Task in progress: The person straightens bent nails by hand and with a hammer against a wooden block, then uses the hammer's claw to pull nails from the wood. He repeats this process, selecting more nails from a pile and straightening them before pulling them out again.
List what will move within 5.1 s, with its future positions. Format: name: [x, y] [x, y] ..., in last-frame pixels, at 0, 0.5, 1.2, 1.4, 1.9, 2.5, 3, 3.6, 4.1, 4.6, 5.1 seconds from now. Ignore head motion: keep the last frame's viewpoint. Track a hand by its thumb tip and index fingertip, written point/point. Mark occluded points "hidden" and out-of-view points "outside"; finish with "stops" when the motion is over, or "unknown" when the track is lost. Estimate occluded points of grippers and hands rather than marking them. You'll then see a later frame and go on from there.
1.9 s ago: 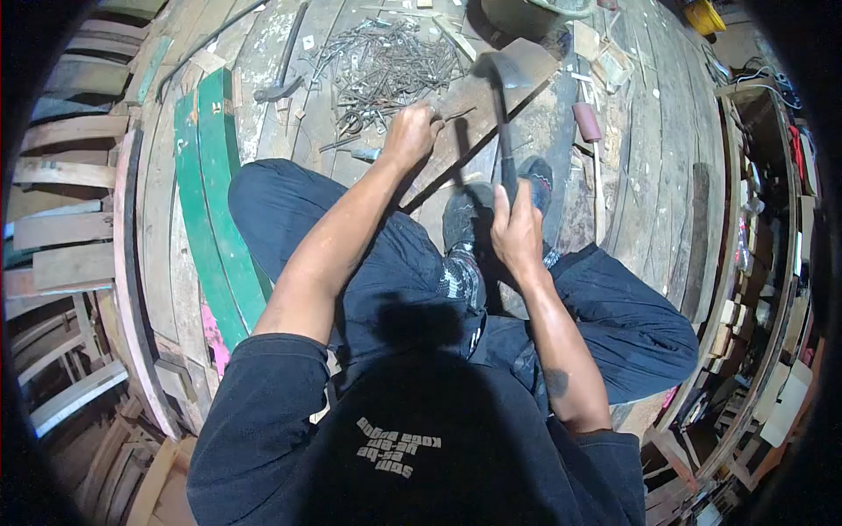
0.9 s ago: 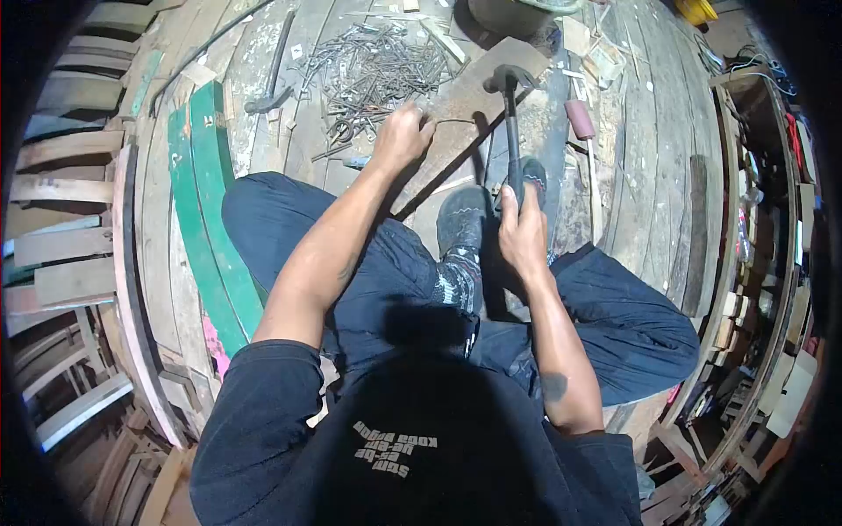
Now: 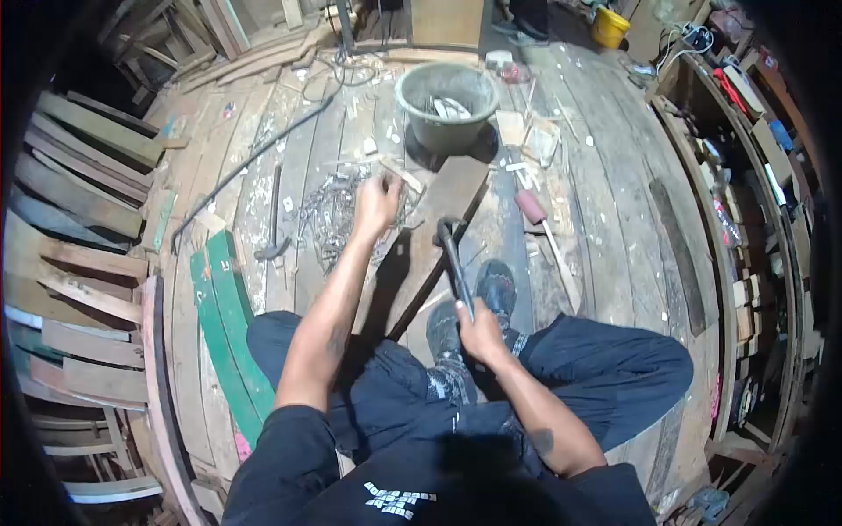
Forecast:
claw hammer: [459, 276] [443, 277] [446, 278] [445, 278] [441, 273] [444, 274] [446, 277] [452, 271] [452, 271] [451, 272] [446, 262]
bent rusty nail: hidden hidden hidden hidden hidden hidden [343, 238] [403, 251] [405, 258] [402, 261] [406, 255]
left hand: [400, 176]/[393, 178] [579, 396]/[586, 388] [612, 471]/[615, 463] [619, 476]/[623, 470] [472, 289]/[466, 287] [325, 283]/[320, 277] [353, 245]/[351, 240] [407, 254]/[405, 248] [402, 263]/[398, 255] [398, 266]/[392, 260] [397, 259]/[391, 253]

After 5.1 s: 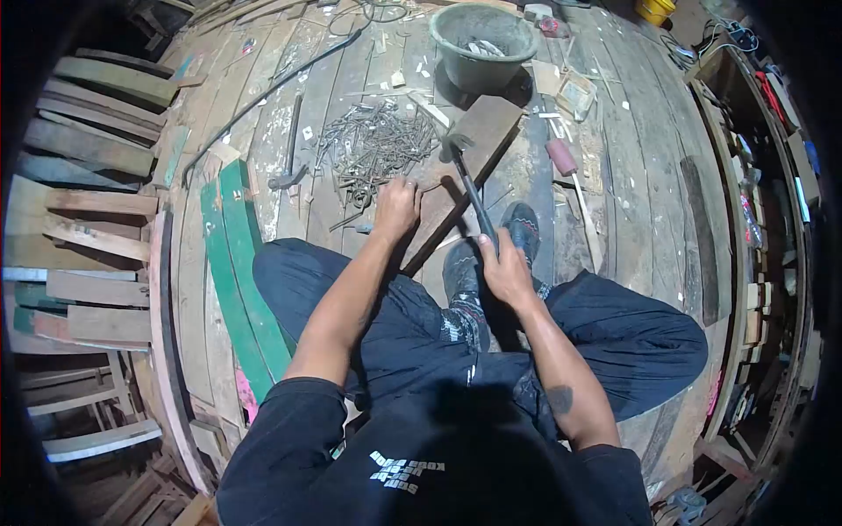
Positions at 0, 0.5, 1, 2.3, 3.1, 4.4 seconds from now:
claw hammer: [474, 196] [467, 199] [459, 213] [466, 202] [462, 196] [469, 188]
right hand: [484, 238]/[490, 238] [477, 242]/[485, 240] [470, 248]/[483, 249] [476, 241]/[484, 243] [471, 239]/[477, 234] [472, 220]/[482, 222]

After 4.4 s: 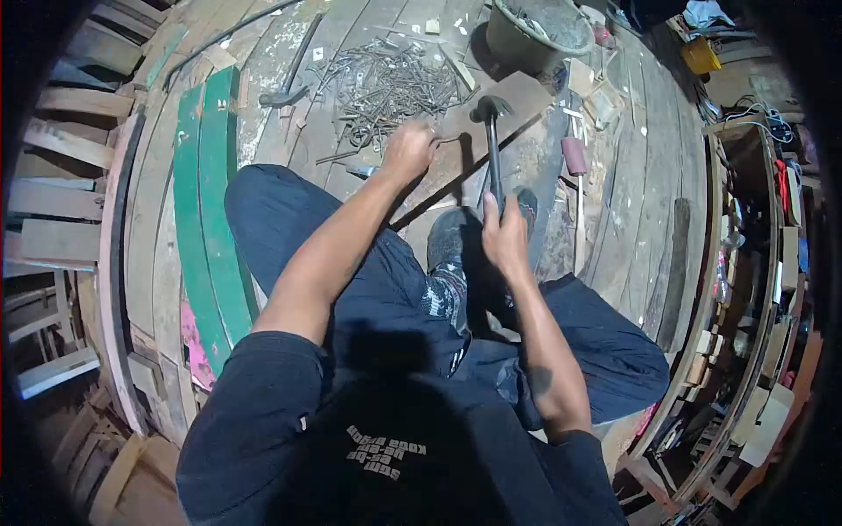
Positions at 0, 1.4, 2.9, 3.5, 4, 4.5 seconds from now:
claw hammer: [495, 160] [480, 165] [475, 178] [486, 159] [478, 170] [474, 175]
right hand: [490, 195]/[497, 198] [476, 198]/[488, 203] [474, 208]/[484, 214] [478, 198]/[487, 205] [476, 202]/[486, 209] [472, 206]/[484, 213]

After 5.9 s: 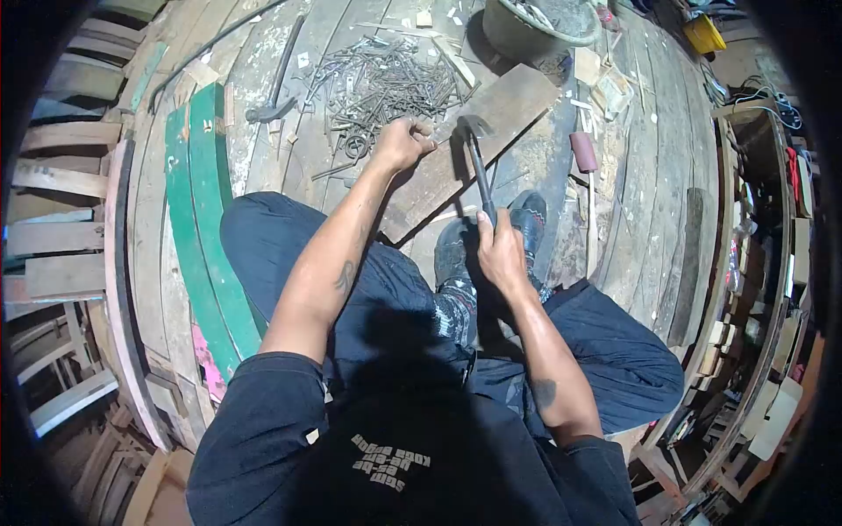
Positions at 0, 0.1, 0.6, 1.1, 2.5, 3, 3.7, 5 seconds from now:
claw hammer: [482, 178] [480, 179] [487, 172] [497, 164] [498, 166] [495, 172] stops
bent rusty nail: [433, 139] [434, 141] [439, 143] [445, 140] [438, 128] [452, 148] [449, 150] [448, 134]

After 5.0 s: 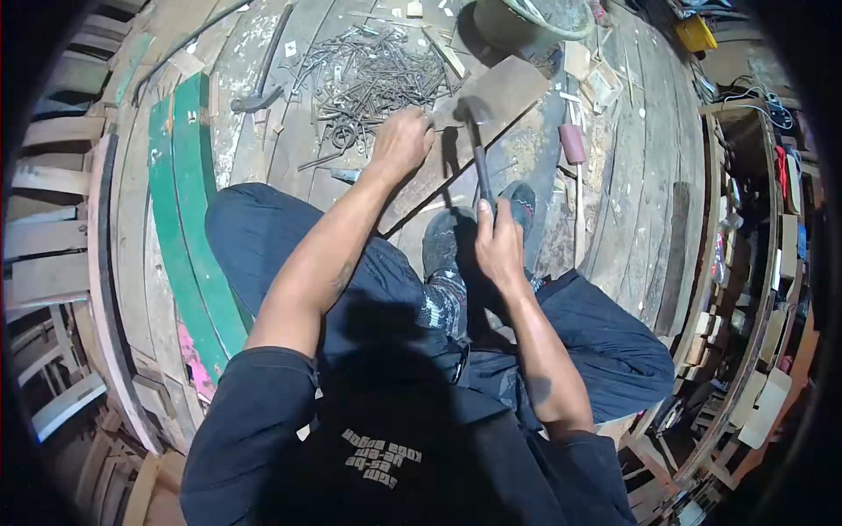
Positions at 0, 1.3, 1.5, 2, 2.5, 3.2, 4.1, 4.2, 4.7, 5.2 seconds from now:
claw hammer: [480, 164] [479, 174] [476, 170] [483, 176] [483, 175] [485, 165] [489, 163] [474, 175] [572, 223] [544, 235]
left hand: [432, 130]/[426, 124] [422, 136]/[424, 125] [426, 134]/[423, 126] [429, 135]/[427, 124] [429, 137]/[429, 128] [429, 134]/[428, 127] [428, 133]/[430, 128] [427, 133]/[430, 127] [431, 133]/[426, 126] outside
right hand: [482, 203]/[488, 209] [481, 207]/[488, 210] [481, 207]/[488, 210] [482, 207]/[490, 213] [482, 206]/[490, 209] [482, 202]/[489, 204] [483, 204]/[490, 204] [477, 207]/[486, 207] [565, 248]/[534, 252] [539, 254]/[514, 262]

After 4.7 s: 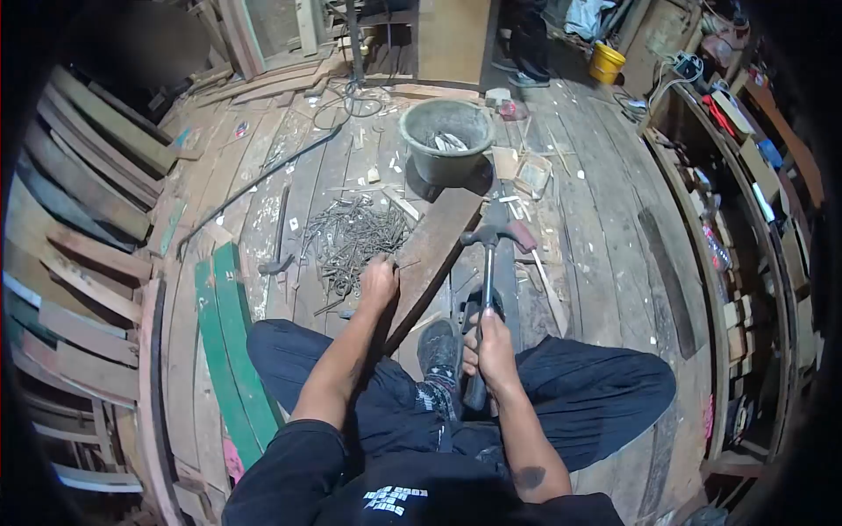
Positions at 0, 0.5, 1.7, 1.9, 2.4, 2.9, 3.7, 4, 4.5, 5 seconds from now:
claw hammer: [488, 289] [478, 308] [432, 327] [431, 326] [434, 328] [434, 326] [428, 324] [428, 324] [426, 322] [444, 321]
rusty nail: hidden hidden hidden [339, 264] [323, 244] [360, 84] hidden hidden hidden hidden
rusty nail: hidden hidden hidden hidden hidden hidden hidden hidden [337, 221] [315, 218]
left hand: [396, 268]/[392, 265] [420, 102]/[409, 94] [339, 280]/[341, 274] [336, 270]/[339, 267] [334, 244]/[337, 243] [369, 86]/[359, 84] [354, 260]/[349, 256] [352, 259]/[347, 258] [343, 220]/[350, 222] [322, 213]/[329, 211]
right hand: [489, 309]/[470, 322] [478, 323]/[463, 336] [431, 340]/[433, 354] [429, 339]/[433, 353] [432, 343]/[436, 356] [433, 343]/[436, 353] [428, 343]/[436, 349] [427, 344]/[437, 348] [426, 342]/[436, 349] [446, 337]/[455, 333]

